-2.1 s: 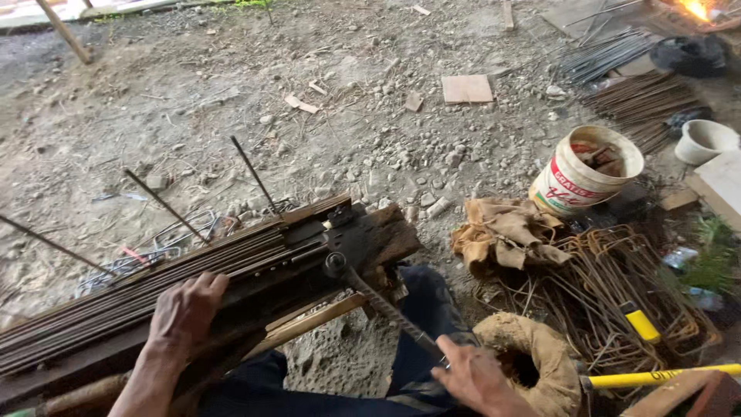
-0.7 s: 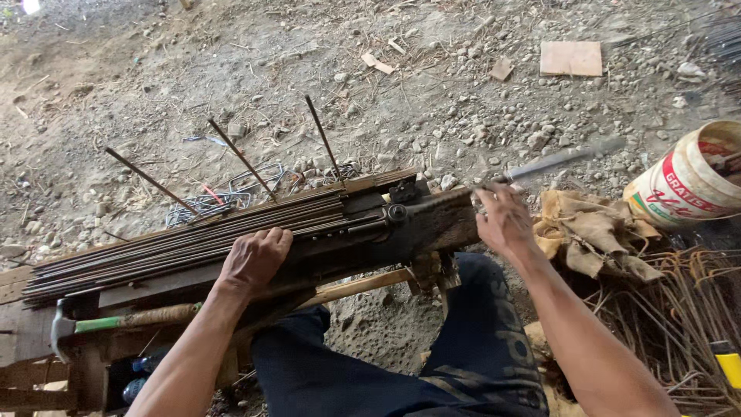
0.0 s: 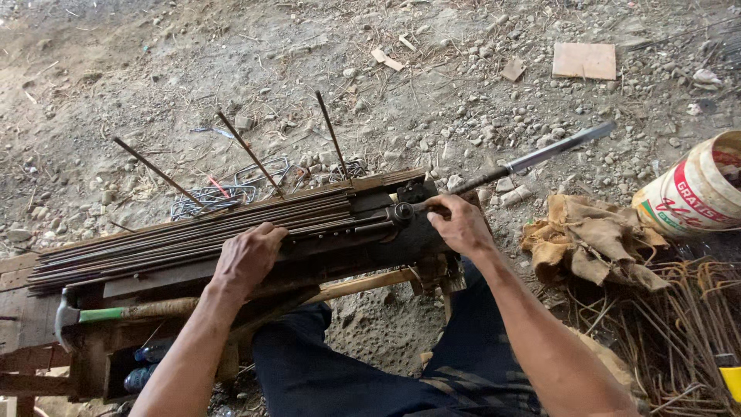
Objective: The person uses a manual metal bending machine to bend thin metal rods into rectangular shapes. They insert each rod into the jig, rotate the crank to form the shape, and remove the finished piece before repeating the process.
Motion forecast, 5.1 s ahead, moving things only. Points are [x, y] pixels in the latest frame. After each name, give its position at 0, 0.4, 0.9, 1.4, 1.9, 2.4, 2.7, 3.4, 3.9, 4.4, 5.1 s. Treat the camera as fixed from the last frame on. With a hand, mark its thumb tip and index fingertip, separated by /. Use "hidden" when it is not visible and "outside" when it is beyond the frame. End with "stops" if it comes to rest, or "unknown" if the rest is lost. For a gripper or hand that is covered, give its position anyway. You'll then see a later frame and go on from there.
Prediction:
metal bending lever with chrome handle: [505, 170] [505, 171] [454, 132] [369, 129] stops
thin metal rod with hooked end: [255, 240] [260, 238] [257, 238] [342, 66] [490, 240] [492, 255] [492, 270] [483, 261] [450, 212] [440, 210] [431, 212]
left hand: [277, 243]/[282, 239] [275, 247]/[276, 246] [291, 231]/[295, 221] [374, 171]/[366, 148] [340, 295]/[345, 283] [307, 286]/[311, 272] [292, 251]/[291, 229] [315, 300]/[313, 280] [279, 257]/[272, 236] [297, 257]/[293, 242] [301, 264]/[294, 242]
right hand: [432, 219]/[427, 208] [434, 216]/[431, 201] [421, 229]/[417, 215] [426, 265]/[422, 257] [495, 244]/[490, 233] [504, 266]/[496, 259] [519, 287]/[512, 281] [500, 264]/[495, 259] [459, 211]/[459, 210] [446, 215]/[448, 211] [437, 207]/[435, 196]

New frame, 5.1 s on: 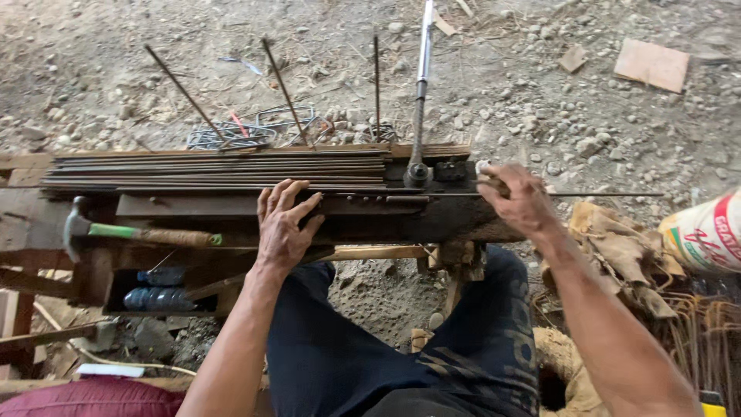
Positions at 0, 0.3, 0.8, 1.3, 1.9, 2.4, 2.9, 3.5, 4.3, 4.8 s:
metal bending lever with chrome handle: [421, 89] [421, 89] [421, 89] [464, 100] [527, 140] [532, 135] [537, 140] stops
right hand: [479, 191]/[479, 178] [467, 189]/[470, 199] [430, 144]/[410, 132] [455, 134]/[445, 135] [530, 148]/[521, 144] [531, 141]/[521, 134] [546, 146]/[531, 133] [541, 149]/[539, 148] [539, 157]/[538, 150] [537, 150]/[535, 150]

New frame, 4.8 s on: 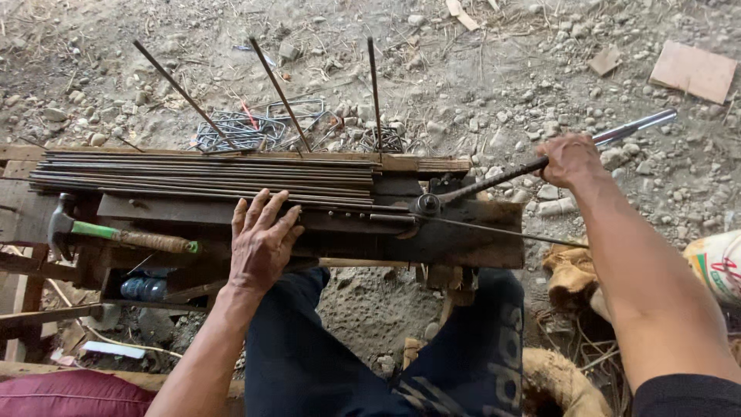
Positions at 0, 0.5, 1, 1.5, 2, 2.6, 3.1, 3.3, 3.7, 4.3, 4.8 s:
metal bending lever with chrome handle: [549, 161] [547, 166] [546, 168] [566, 196] [592, 247] [589, 305] [588, 320] [590, 304] [588, 299] [589, 299] [592, 279]
thin metal rod with hooked end: [465, 225] [469, 229] [465, 232] [457, 259] [445, 303] [412, 344] [400, 343] [411, 340] [414, 324] outside outside
left hand: [305, 230]/[299, 210] [478, 298]/[481, 284] [502, 232]/[519, 242] [489, 268]/[499, 284] [497, 410]/outside outside outside outside outside outside outside
right hand: [548, 168]/[546, 167] [557, 175]/[537, 159] [551, 174]/[543, 172] [556, 205]/[562, 201] [561, 251]/[579, 230] [545, 294]/[581, 312] [545, 310]/[575, 323] [546, 291]/[581, 309] [548, 292]/[572, 299] [547, 291]/[576, 299] [556, 272]/[590, 272]

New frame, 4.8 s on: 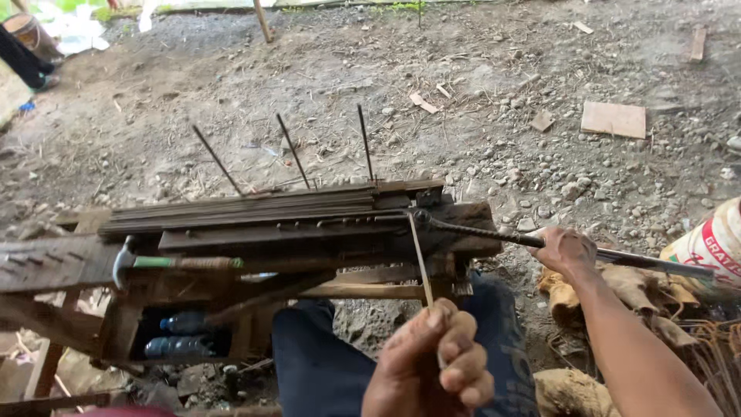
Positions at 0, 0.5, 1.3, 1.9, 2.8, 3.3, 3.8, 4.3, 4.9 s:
metal bending lever with chrome handle: [556, 246] [550, 228] [510, 179] [441, 134] [398, 130] stops
thin metal rod with hooked end: [421, 262] [398, 238] [380, 220] [399, 223] [440, 158] [436, 150] [418, 133] [439, 193] [429, 208]
right hand: [527, 245]/[555, 243] [519, 236]/[530, 221] [411, 288]/[396, 277] [460, 270]/[447, 267] [491, 162]/[508, 173] [481, 147]/[513, 155] [459, 112]/[484, 110] [489, 186]/[519, 187] [487, 216]/[516, 234]

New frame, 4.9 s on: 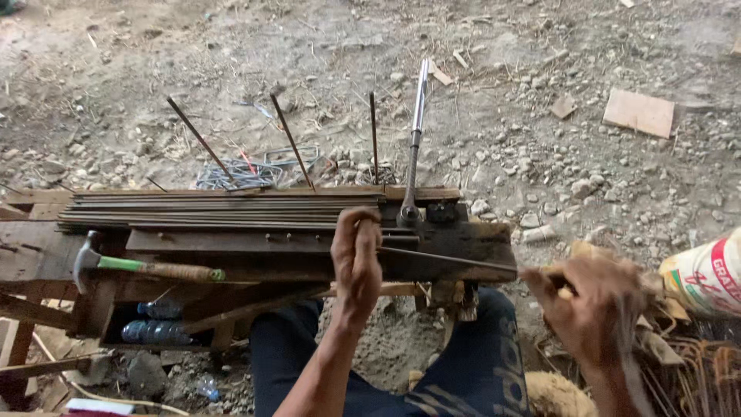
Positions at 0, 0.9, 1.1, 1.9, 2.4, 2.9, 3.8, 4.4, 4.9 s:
thin metal rod with hooked end: [454, 259] [458, 292] [462, 293] [463, 253] [471, 223] [468, 200] [448, 149] [462, 137] [453, 229]
left hand: [365, 226]/[380, 224] [335, 269]/[353, 248] [342, 268]/[355, 246] [360, 308]/[371, 305] [370, 237]/[376, 230] [382, 222]/[387, 214] [372, 178]/[380, 196] [366, 176]/[380, 160] [362, 286]/[363, 252]
right hand: [524, 279]/[552, 296] [541, 291]/[559, 297] [543, 295]/[558, 301] [524, 268]/[556, 303] [544, 246]/[554, 265] [535, 214]/[551, 218] [501, 132]/[532, 131] [544, 160]/[565, 186] [513, 239]/[526, 250]

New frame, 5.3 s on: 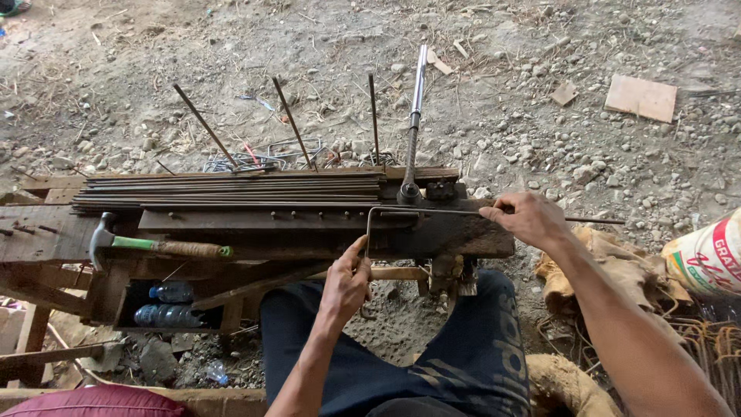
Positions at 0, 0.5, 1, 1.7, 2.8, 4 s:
thin metal rod with hooked end: [440, 212] [435, 211] [434, 210] [436, 195] [435, 212] [431, 211]
left hand: [368, 262]/[370, 238] [370, 260]/[371, 238] [371, 262]/[372, 237] [354, 239]/[357, 220] [366, 269]/[365, 243] [372, 274]/[368, 245]
right hand: [486, 214]/[499, 223] [473, 209]/[479, 216] [474, 211]/[478, 214] [502, 200]/[499, 200] [474, 215]/[479, 218] [427, 160]/[400, 153]

